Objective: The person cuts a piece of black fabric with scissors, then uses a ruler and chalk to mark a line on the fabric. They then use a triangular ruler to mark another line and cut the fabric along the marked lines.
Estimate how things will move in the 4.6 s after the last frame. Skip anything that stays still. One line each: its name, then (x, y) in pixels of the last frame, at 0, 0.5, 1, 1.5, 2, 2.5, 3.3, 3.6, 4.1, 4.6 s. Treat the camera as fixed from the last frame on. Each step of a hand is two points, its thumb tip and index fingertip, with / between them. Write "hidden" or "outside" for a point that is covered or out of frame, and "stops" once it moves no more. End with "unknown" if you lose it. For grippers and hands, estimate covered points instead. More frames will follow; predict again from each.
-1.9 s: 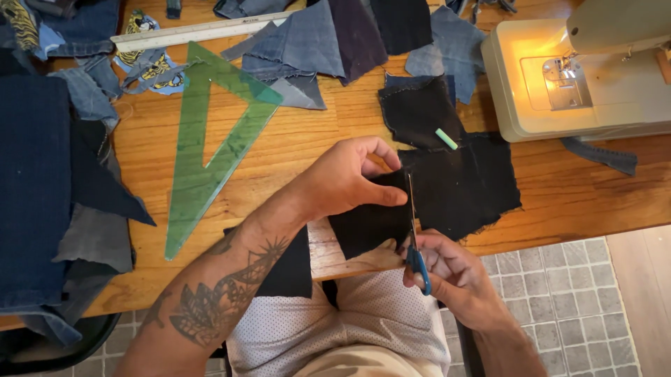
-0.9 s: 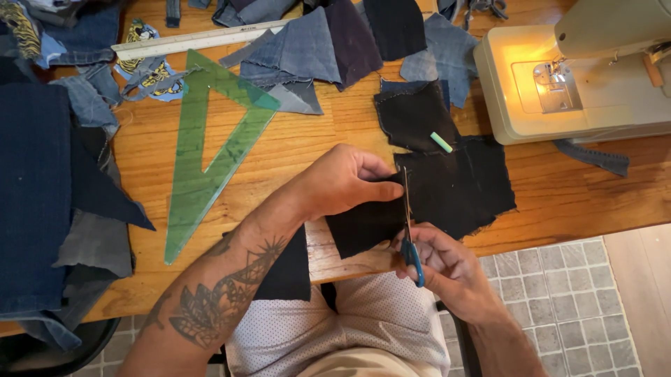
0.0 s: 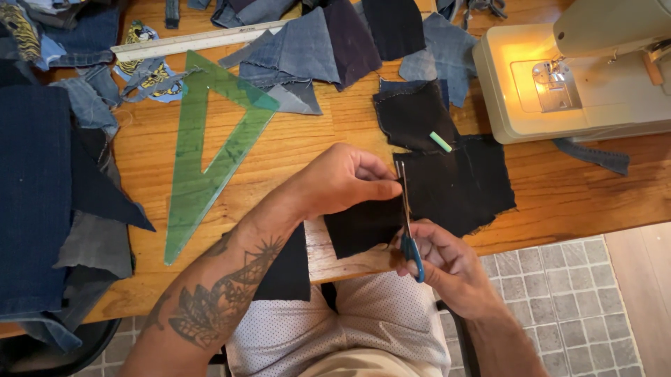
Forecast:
blue-handled scissors: (407, 224) (406, 221) (403, 212) (488, 192) (562, 202) (553, 194) (601, 185) stops
light green chalk stick: (440, 141) (440, 141) (440, 141) (440, 141) (440, 141) (440, 141) (440, 141) (440, 141) (441, 152) (322, 85)
black fabric square with rounded corner: (362, 223) (360, 222) (358, 219) (339, 193) (341, 194) (312, 163) stops
large black fabric piece: (458, 188) (458, 188) (458, 188) (458, 188) (458, 188) (458, 188) (491, 210) (496, 196) (494, 169) (482, 176)
left hand: (399, 190)/(398, 187) (401, 188)/(395, 195) (399, 190)/(397, 187) (358, 140)/(362, 137) (342, 181)/(335, 145) (411, 165)/(400, 158) (459, 232)/(447, 218) (463, 210)/(457, 198) (431, 150)/(430, 142) (313, 93)/(303, 90)
right hand: (412, 266)/(400, 232) (418, 260)/(398, 236) (405, 252)/(399, 219) (484, 232)/(492, 193) (567, 231)/(564, 210) (568, 226)/(552, 200) (495, 241)/(492, 195) (497, 232)/(508, 225) (458, 210)/(476, 190) (442, 239)/(457, 215)

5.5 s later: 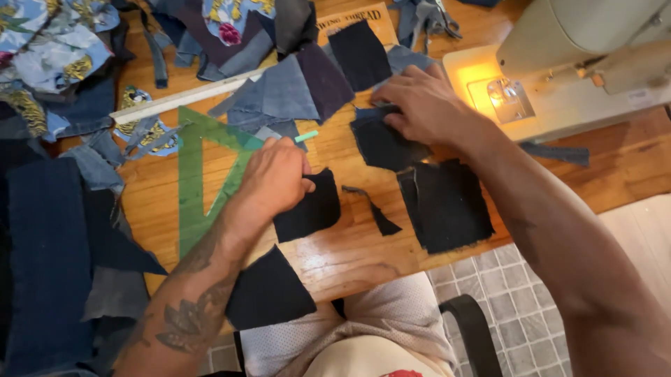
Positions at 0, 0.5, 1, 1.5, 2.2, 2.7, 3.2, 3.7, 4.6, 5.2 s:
black fabric square with rounded corner: (310, 207) (425, 210) (446, 207) (461, 209) (461, 209) hidden hidden hidden hidden hidden
black fabric patch: (388, 141) (386, 138) (394, 119) (488, 161) (495, 199) (438, 199) (449, 196) hidden hidden hidden
black fabric square: (268, 292) (268, 292) (268, 292) (268, 292) (268, 292) (282, 292) (407, 268) (441, 199) (416, 159) (409, 175)
narrow black fabric strip: hidden hidden hidden (387, 141) (387, 141) (387, 141) (387, 141) (395, 139) (344, 149) (332, 194)
left hand: (312, 186)/(306, 176) (428, 216)/(426, 199) (439, 186)/(443, 159) (457, 196)/(473, 126) (387, 219)/(374, 202) (266, 281)/(257, 252) (395, 274)/(392, 265) (395, 147)/(392, 134) (333, 151)/(334, 141) (320, 160)/(316, 149)
right hand: (386, 120)/(374, 99) (389, 114)/(393, 123) (409, 108)/(388, 80) (525, 160)/(518, 162) (508, 181)/(490, 174) (461, 189)/(437, 156) (426, 310)/(414, 226) (447, 205)/(494, 201) (393, 190)/(406, 171) (389, 103)/(397, 100)

